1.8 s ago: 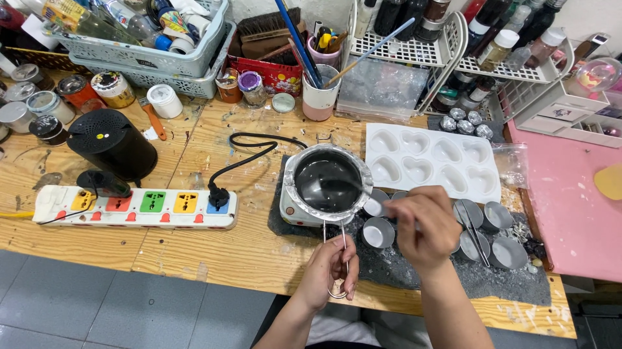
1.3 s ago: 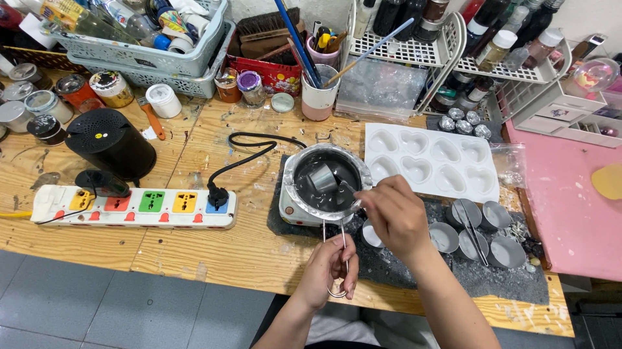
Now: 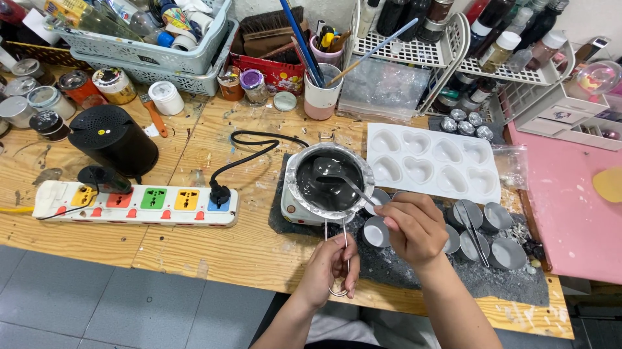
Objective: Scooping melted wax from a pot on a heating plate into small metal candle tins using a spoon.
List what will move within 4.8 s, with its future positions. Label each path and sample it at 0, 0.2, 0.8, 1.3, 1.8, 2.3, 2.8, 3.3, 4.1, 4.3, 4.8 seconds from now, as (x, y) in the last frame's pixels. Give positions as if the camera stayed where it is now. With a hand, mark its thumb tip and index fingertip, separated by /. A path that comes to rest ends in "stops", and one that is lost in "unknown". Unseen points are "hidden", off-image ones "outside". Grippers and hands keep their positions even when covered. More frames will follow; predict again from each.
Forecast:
small metal ladle: (350, 184) (349, 177) (351, 192) (336, 180) (350, 181) (354, 182) (357, 187) (347, 186) (349, 193) (346, 193) (351, 178)
right hand: (381, 209)/(384, 206) (390, 203)/(392, 201) (374, 205)/(377, 200) (354, 205)/(357, 195) (367, 198)/(371, 192) (390, 174)/(382, 181) (394, 177)/(387, 184) (402, 169)/(387, 178) (402, 208)/(403, 208) (370, 208)/(371, 203) (369, 199)/(373, 191)

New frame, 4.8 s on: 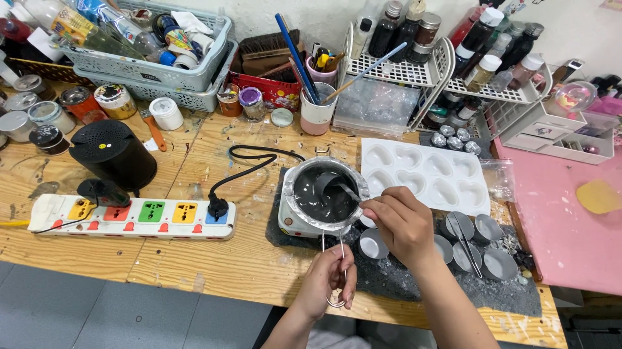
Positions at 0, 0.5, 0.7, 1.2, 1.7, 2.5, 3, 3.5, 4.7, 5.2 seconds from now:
small metal ladle: (344, 188) (330, 196) (331, 200) (334, 203) (347, 206) (337, 204) (337, 194) (346, 194) (346, 202) (357, 198)
right hand: (362, 208)/(365, 201) (349, 216)/(352, 208) (354, 220)/(359, 212) (348, 223)/(352, 213) (365, 231)/(371, 220) (356, 227)/(361, 218) (356, 221)/(357, 211) (359, 219)/(364, 208) (370, 208)/(369, 204) (387, 191)/(377, 198)

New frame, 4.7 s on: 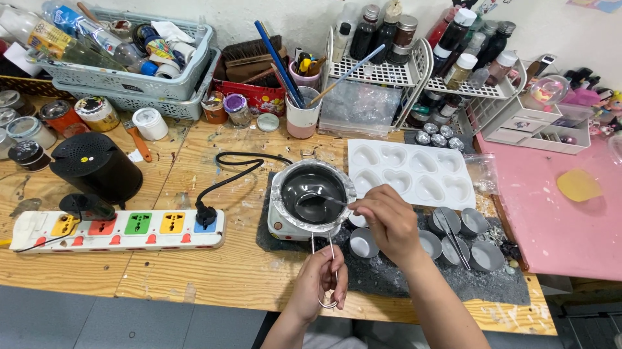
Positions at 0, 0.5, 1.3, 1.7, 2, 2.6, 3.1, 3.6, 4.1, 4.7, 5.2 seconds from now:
small metal ladle: (331, 202) (343, 198) (351, 186) (333, 193) (326, 201) (337, 196) (333, 198) (328, 212) (329, 194) (332, 201) (347, 191)
right hand: (355, 207)/(354, 203) (371, 189)/(362, 197) (403, 178)/(387, 184) (360, 202)/(360, 202) (370, 188)/(359, 195) (388, 183)/(372, 189) (368, 201)/(362, 201) (348, 237)/(353, 229) (342, 217)/(345, 210) (378, 182)/(364, 189) (402, 180)/(387, 185)

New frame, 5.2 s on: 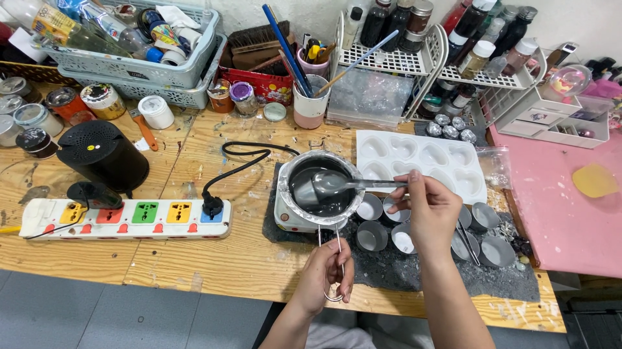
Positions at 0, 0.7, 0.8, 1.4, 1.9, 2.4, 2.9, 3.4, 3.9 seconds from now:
small metal ladle: (356, 184) (337, 197) (337, 191) (340, 192) (339, 197) (327, 201) (341, 192) (341, 195) (349, 184)
right hand: (414, 174)/(398, 179) (353, 221)/(360, 212) (350, 218)/(355, 207) (351, 212)/(357, 205) (362, 209)/(368, 204) (346, 220)/(352, 212) (363, 197)/(360, 192) (378, 183)/(367, 188) (390, 180)/(377, 181)

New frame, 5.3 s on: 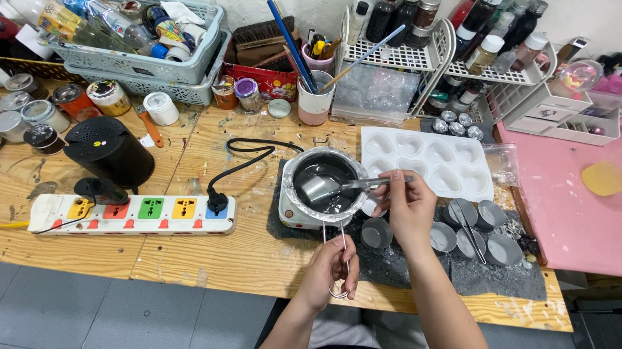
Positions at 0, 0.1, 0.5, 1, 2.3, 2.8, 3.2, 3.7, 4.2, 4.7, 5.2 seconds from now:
small metal ladle: (346, 185) (352, 185) (363, 178) (350, 186) (341, 186) stops
metal tweezers: (469, 233) (469, 233) (469, 233) (469, 233) (463, 218) (493, 209) (431, 193) (346, 189) (340, 187) (351, 187) (469, 207)
right hand: (396, 174)/(383, 177) (400, 173)/(385, 177) (406, 182)/(394, 183) (372, 205)/(372, 202) (462, 221)/(474, 218) (486, 216)/(490, 215) (445, 208)/(445, 194) (357, 197)/(373, 191) (350, 194)/(361, 190) (360, 197)/(367, 191) (481, 223)/(485, 213)

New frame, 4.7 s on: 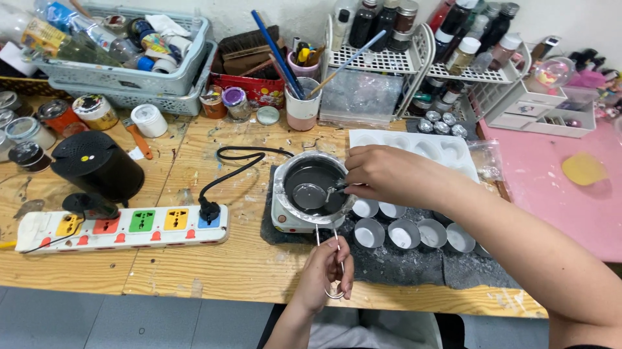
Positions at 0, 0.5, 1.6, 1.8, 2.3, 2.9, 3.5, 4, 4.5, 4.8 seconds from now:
small metal ladle: (328, 190) (328, 190) (328, 190) (328, 190) (328, 190) (347, 193) (334, 196) (343, 186) (338, 210) (341, 192)
metal tweezers: (340, 186) (455, 199) (550, 232) (490, 226) (404, 214) hidden hidden hidden (431, 240) (431, 240)
right hand: (349, 196)/(356, 189) (464, 213)/(468, 204) (536, 233)/(543, 226) (487, 231)/(490, 222) (397, 207)/(406, 194) (378, 186)/(377, 184) (378, 179)/(366, 185) (399, 180)/(385, 181) (357, 234)/(361, 223) (357, 216)/(361, 207)

